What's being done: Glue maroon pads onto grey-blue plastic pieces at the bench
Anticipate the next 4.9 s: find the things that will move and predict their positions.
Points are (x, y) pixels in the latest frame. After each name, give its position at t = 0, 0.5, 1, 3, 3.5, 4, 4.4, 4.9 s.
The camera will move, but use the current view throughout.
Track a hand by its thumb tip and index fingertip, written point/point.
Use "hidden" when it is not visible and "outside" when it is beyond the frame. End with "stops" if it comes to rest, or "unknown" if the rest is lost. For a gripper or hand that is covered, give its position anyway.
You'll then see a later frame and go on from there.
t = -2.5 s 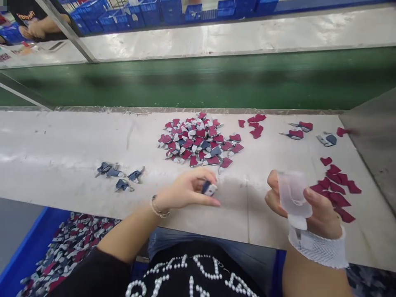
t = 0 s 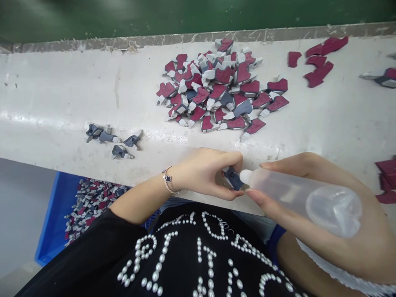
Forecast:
translucent glue bottle: (303, 198) (309, 210) hidden (305, 203) (343, 191) (371, 183) (279, 157) (274, 160)
grey-blue plastic piece: (233, 177) (233, 175) (233, 174) (234, 175) (233, 171) (233, 172) (233, 175) (247, 177)
left hand: (243, 197)/(232, 176) (241, 192)/(232, 172) (241, 188)/(230, 169) (244, 196)/(245, 163) (240, 185)/(240, 156) (246, 192)/(230, 166) (248, 195)/(229, 169) (250, 195)/(241, 172)

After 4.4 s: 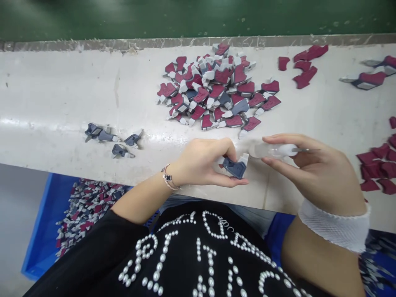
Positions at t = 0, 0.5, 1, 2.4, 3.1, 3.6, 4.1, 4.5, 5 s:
grey-blue plastic piece: (235, 167) (245, 167) (252, 184) (255, 188) (258, 203) (263, 214) (265, 216) (266, 215) (268, 217)
maroon pad: hidden hidden hidden (259, 193) (262, 209) (266, 221) (268, 223) (269, 223) (271, 226)
left hand: (249, 186)/(231, 162) (251, 185)/(242, 164) (259, 203)/(243, 177) (260, 202)/(257, 189) (264, 224)/(262, 206) (266, 239)/(270, 222) (267, 239)/(273, 224) (268, 240)/(272, 222) (269, 243)/(277, 224)
right hand: (263, 154)/(263, 145) (343, 187)/(358, 185) (332, 173)/(330, 169) (264, 200)/(267, 197) (266, 197)/(270, 214) (277, 224)/(261, 221) (277, 222)/(275, 235) (278, 224)/(272, 230) (280, 227)/(270, 231)

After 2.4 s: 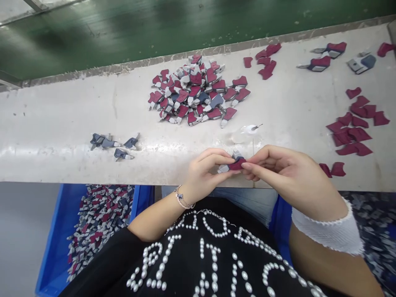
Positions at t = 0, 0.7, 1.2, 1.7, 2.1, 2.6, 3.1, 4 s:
grey-blue plastic piece: (234, 163) (236, 172) (238, 178) (240, 179) (240, 178) (241, 179) (241, 178) (230, 172)
maroon pad: (237, 165) (239, 176) (241, 183) (242, 185) (243, 184) (243, 185) (243, 183) (231, 177)
left hand: (241, 175)/(235, 163) (243, 189)/(237, 173) (244, 198)/(242, 181) (245, 199)/(245, 183) (245, 198)/(243, 180) (245, 200)/(245, 181) (244, 197)/(244, 180) (235, 185)/(230, 172)
right hand: (239, 168)/(245, 169) (239, 165)/(248, 182) (247, 182)/(238, 186) (246, 180)/(251, 194) (247, 181)/(248, 191) (246, 181)/(246, 192) (244, 175)/(246, 184) (238, 178)/(226, 171)

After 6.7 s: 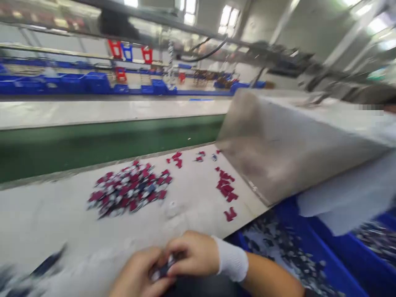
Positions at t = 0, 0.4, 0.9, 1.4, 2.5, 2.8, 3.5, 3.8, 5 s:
translucent glue bottle: (173, 210) (173, 210) (173, 210) (173, 210) (194, 221) (197, 223) (185, 233) (182, 233) (181, 232)
grey-blue plastic piece: (162, 270) (163, 265) (157, 251) (109, 184) hidden hidden hidden hidden hidden
grey-blue plastic piece: (48, 264) (48, 264) (48, 264) (48, 264) (154, 229) (164, 238) (163, 244) stops
left hand: (175, 277)/(158, 279) (174, 274)/(158, 272) (167, 255)/(154, 258) (112, 181)/(114, 182) (162, 233)/(155, 219) (171, 248)/(165, 223) (174, 257)/(163, 238) (174, 255)/(162, 237) (175, 254)/(164, 233)
right hand: (163, 282)/(162, 269) (171, 273)/(164, 264) (174, 249)/(170, 241) (179, 213)/(188, 212) (186, 235)/(185, 221) (189, 238)/(187, 222) (169, 246)/(176, 235) (166, 248)/(175, 237) (163, 243)/(174, 236)

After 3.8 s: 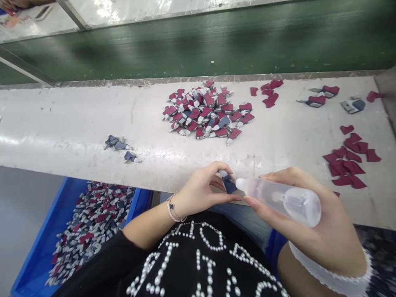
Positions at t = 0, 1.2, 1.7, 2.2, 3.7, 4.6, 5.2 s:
translucent glue bottle: (282, 199) (279, 196) (277, 205) (286, 201) (294, 202) (263, 159) (250, 161)
grey-blue plastic piece: (229, 183) (230, 181) (226, 177) (226, 177) (227, 177) (214, 177) (216, 169)
left hand: (243, 203)/(231, 178) (244, 202)/(232, 175) (236, 194)/(230, 169) (235, 190)/(231, 167) (240, 194)/(230, 167) (236, 197)/(214, 172) (221, 174)/(218, 165)
right hand: (246, 198)/(262, 194) (245, 193)/(259, 192) (245, 203)/(257, 201) (251, 196)/(267, 198) (253, 198)/(271, 194) (250, 170)/(255, 149) (324, 194)/(333, 194)

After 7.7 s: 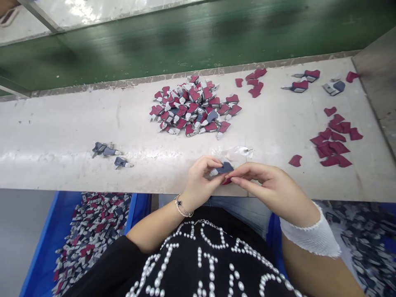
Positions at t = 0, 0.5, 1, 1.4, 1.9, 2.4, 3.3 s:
grey-blue plastic piece: (223, 168) (221, 169) (223, 172) (223, 174) (223, 176) (224, 180) (224, 188)
maroon pad: (227, 180) (224, 171) (226, 173) (226, 175) (225, 179) (226, 184) (225, 194)
left hand: (229, 174)/(222, 168) (227, 177)/(221, 169) (229, 182)/(224, 171) (231, 186)/(225, 173) (229, 190)/(223, 179) (230, 195)/(223, 184) (228, 197)/(218, 191)
right hand: (231, 178)/(229, 181) (228, 170)/(229, 173) (231, 169)/(232, 173) (231, 171)/(234, 171) (227, 183)/(225, 172) (229, 183)/(224, 175) (233, 194)/(222, 191)

